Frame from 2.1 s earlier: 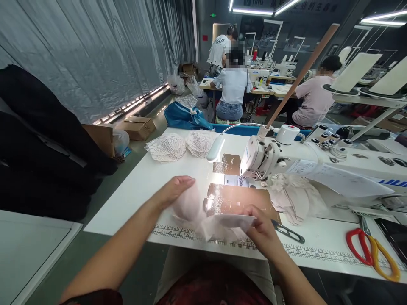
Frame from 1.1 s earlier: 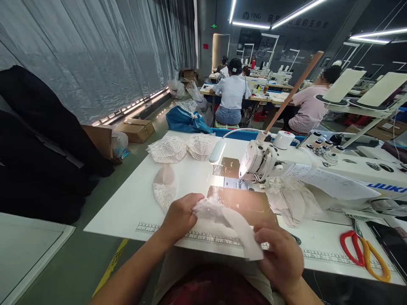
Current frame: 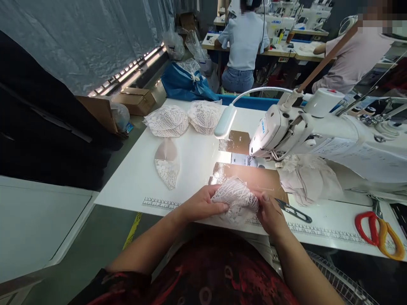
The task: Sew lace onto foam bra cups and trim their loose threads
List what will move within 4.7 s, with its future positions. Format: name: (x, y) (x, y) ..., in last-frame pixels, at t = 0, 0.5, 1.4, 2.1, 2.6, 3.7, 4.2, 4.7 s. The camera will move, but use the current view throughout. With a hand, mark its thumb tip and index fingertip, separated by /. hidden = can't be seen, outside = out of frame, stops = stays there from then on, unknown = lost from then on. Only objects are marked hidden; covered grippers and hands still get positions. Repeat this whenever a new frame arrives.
white lace bra cup: (236, 200) (233, 186) (233, 226) (240, 214) (247, 212) (231, 216) (234, 219) (237, 213)
left hand: (232, 210)/(234, 203) (228, 202)/(238, 187) (212, 238)/(211, 233) (218, 207)/(219, 212) (201, 228)/(218, 218) (235, 208)/(236, 205) (240, 203)/(237, 206) (247, 199)/(242, 202)
right hand: (256, 194)/(242, 208) (242, 198)/(240, 205) (242, 223)/(247, 228) (262, 226)/(264, 227) (275, 207)/(276, 211) (239, 205)/(240, 210) (243, 202)/(242, 200) (244, 195)/(246, 202)

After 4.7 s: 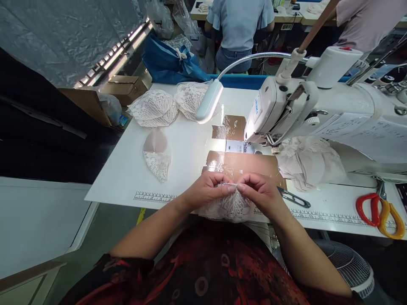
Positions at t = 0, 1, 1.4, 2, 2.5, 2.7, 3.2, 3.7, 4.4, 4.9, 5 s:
white lace bra cup: (230, 203) (227, 162) (228, 153) (227, 147) (219, 148) (190, 145) (180, 153) (180, 153) (180, 153) (150, 151) (153, 153)
white lace bra cup: (157, 154) (157, 154) (157, 154) (157, 154) (157, 154) (157, 154) (154, 156) (151, 157) (228, 183) (327, 204) (250, 190)
left hand: (238, 190)/(234, 192) (241, 164)/(243, 165) (241, 157)/(246, 153) (242, 153)/(245, 147) (233, 151)/(233, 141) (208, 150)/(208, 143) (136, 152)/(142, 152) (137, 148)/(135, 152) (211, 183)/(210, 174) (183, 178)/(178, 154) (202, 202)/(204, 163)
right hand: (236, 184)/(238, 191) (251, 169)/(243, 169) (255, 162)/(245, 159) (253, 163)/(243, 158) (247, 162)/(243, 165) (249, 164)/(244, 163) (244, 168)/(244, 171) (240, 171)/(241, 174) (231, 182)/(232, 184) (303, 204)/(287, 197) (255, 207)/(256, 208)

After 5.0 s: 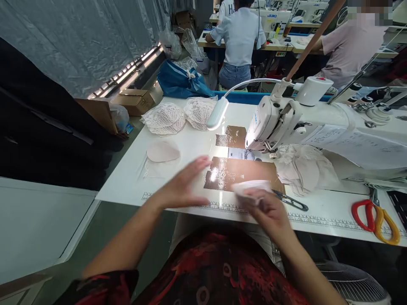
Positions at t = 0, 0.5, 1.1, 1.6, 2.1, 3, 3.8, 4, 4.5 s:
white lace bra cup: (252, 191) (233, 210) (229, 199) (233, 197) (233, 203) (234, 204) (228, 162) (231, 167) (230, 159)
left hand: (208, 201)/(210, 166) (216, 198)/(232, 185) (220, 200)/(225, 195) (209, 182)/(215, 184) (234, 201)/(231, 200) (241, 185)/(235, 190) (248, 174)/(242, 178) (248, 167)/(247, 170) (243, 162)/(247, 158)
right hand: (257, 204)/(257, 206) (243, 194)/(241, 193) (248, 187)/(244, 182) (254, 183)/(251, 191) (237, 191)/(237, 198) (241, 185)/(242, 187) (254, 171)/(245, 172) (253, 173)/(245, 173) (255, 170)/(244, 163)

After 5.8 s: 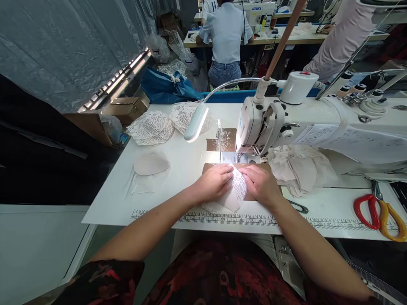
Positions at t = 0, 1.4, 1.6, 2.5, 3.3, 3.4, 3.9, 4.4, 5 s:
white lace bra cup: (228, 189) (225, 176) (225, 176) (222, 177) (224, 173) (224, 173) stops
left hand: (232, 182)/(236, 177) (231, 174)/(228, 179) (232, 179)/(230, 179) (228, 176)/(229, 177) (230, 182)/(238, 182) (231, 182)/(240, 181) (233, 174)/(240, 166) (234, 173)/(238, 166) (234, 176)/(239, 170)
right hand: (246, 175)/(238, 171) (252, 176)/(242, 173) (251, 176)/(242, 175) (248, 187)/(240, 185) (254, 189)/(241, 185) stops

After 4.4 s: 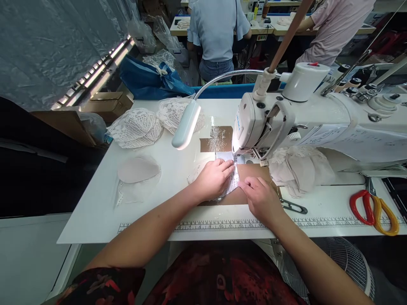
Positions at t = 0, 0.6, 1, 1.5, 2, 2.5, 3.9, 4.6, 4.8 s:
white lace bra cup: (220, 178) (220, 180) (219, 177) (217, 175) (216, 173) (212, 161) (217, 180) stops
left hand: (231, 176)/(235, 168) (232, 180)/(236, 173) (229, 179)/(236, 173) (226, 178)/(233, 176) (229, 175)/(230, 175) (226, 168)/(232, 165) (229, 169)/(228, 167) (230, 173)/(233, 167) (230, 174)/(234, 169)
right hand: (252, 190)/(240, 188) (251, 190)/(240, 187) (249, 186)/(239, 184) (247, 185)/(237, 181) (247, 182)/(238, 179) (246, 176)/(236, 171) stops

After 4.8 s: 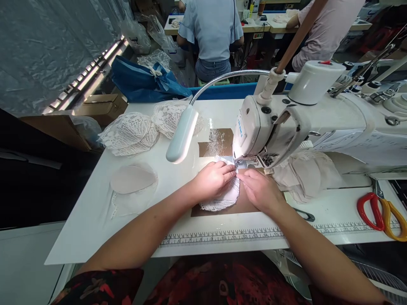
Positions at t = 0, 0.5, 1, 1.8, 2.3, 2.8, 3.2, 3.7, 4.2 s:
white lace bra cup: (219, 185) (220, 180) (220, 175) (217, 168) (215, 164) stops
left hand: (232, 180)/(236, 175) (230, 179)/(236, 172) (230, 178)/(236, 172) (230, 178)/(234, 171) (232, 180)/(232, 177) (228, 175)/(226, 179) (229, 172)/(226, 177) (232, 180)/(236, 174) (236, 178)/(236, 172)

